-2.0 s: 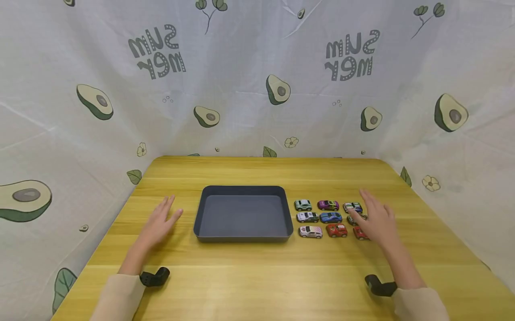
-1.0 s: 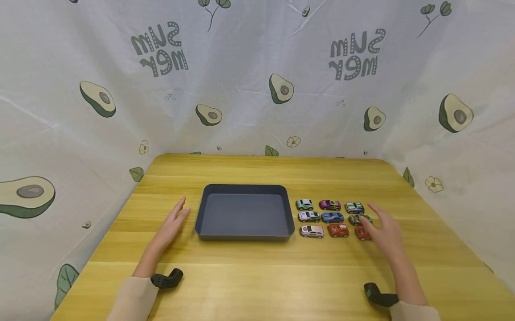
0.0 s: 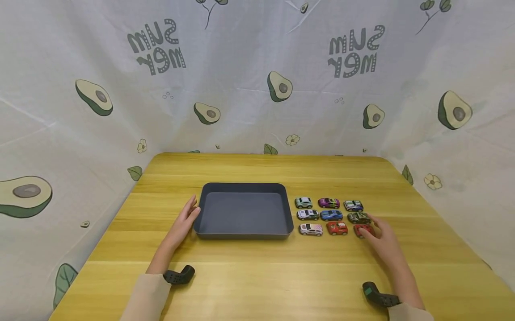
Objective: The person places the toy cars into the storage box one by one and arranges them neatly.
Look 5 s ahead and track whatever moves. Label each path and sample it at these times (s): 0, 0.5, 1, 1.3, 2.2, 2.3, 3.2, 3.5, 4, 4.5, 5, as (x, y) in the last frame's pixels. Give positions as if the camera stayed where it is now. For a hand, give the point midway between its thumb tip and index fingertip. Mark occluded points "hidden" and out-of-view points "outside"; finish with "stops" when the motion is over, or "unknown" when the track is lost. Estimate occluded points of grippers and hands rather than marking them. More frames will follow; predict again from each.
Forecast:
red toy car with black windows: (364, 230) (364, 229) (364, 229) (364, 230) (364, 232) (364, 231) (351, 226) (343, 219) (326, 210) (306, 205) (285, 207)
right hand: (376, 221) (375, 226) (371, 229) (372, 231) (373, 233) (373, 232) (359, 226) (351, 220) (336, 212) (317, 207) (293, 209)

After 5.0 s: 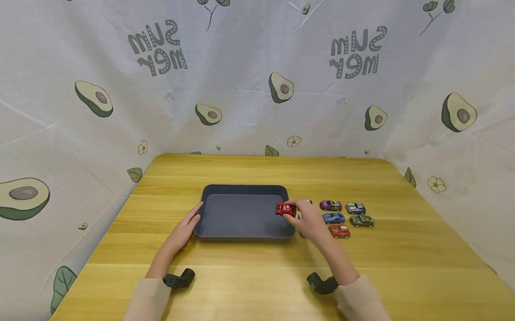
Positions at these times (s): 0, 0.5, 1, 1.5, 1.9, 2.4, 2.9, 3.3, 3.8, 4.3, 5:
red toy car with black windows: (286, 210) (267, 214) (245, 218) (233, 224) (231, 227) stops
right hand: (294, 212) (275, 217) (252, 221) (238, 227) (237, 228) (234, 230) (234, 224) (241, 219) (270, 217) (300, 211) (351, 208)

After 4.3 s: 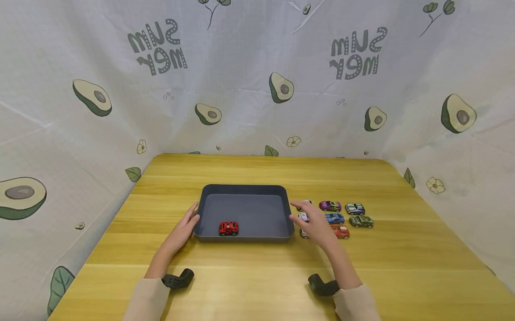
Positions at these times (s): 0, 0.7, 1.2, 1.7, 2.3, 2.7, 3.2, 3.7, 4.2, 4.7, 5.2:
green camouflage toy car: (361, 221) (361, 221) (361, 221) (360, 219) (362, 222) (363, 219) (358, 212) (339, 206) (315, 198) (287, 196) (261, 201)
right hand: (300, 211) (351, 209) (362, 214) (369, 218) (372, 223) (373, 219) (367, 211) (348, 205) (324, 199) (294, 197) (268, 203)

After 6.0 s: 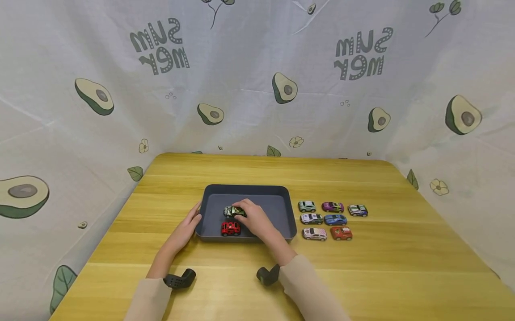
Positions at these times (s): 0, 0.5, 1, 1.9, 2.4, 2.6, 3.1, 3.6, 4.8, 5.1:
right hand: (241, 213) (239, 215) (239, 214) (258, 211) (298, 205) (319, 200) (359, 200) (366, 206) (367, 213) (366, 211)

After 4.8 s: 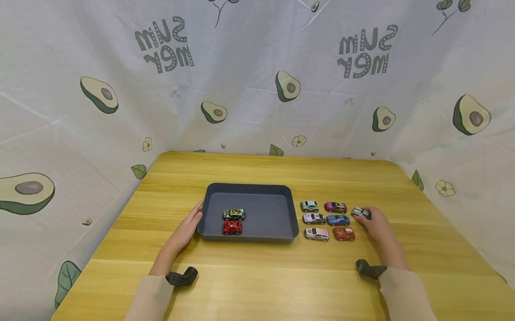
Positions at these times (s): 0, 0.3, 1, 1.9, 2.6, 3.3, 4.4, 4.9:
white, green and blue toy car: (361, 213) (361, 212) (350, 203) (318, 199) (288, 197) (268, 196) (241, 197) (236, 199)
right hand: (370, 213) (369, 211) (357, 202) (325, 199) (296, 197) (275, 197) (247, 198) (241, 200)

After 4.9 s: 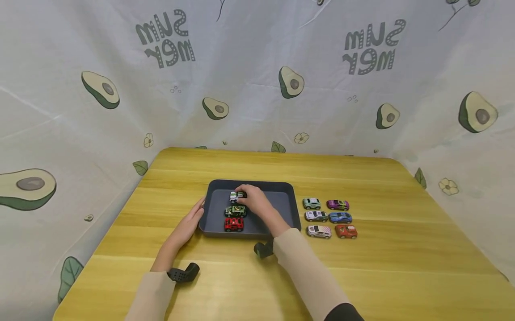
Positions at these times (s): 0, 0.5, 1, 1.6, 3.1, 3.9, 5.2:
orange-red toy car: (346, 231) (346, 231) (346, 231) (346, 231) (346, 231) (349, 232) (340, 218)
right hand: (244, 198) (242, 200) (246, 193) (265, 190) (353, 223) (354, 233) (351, 219)

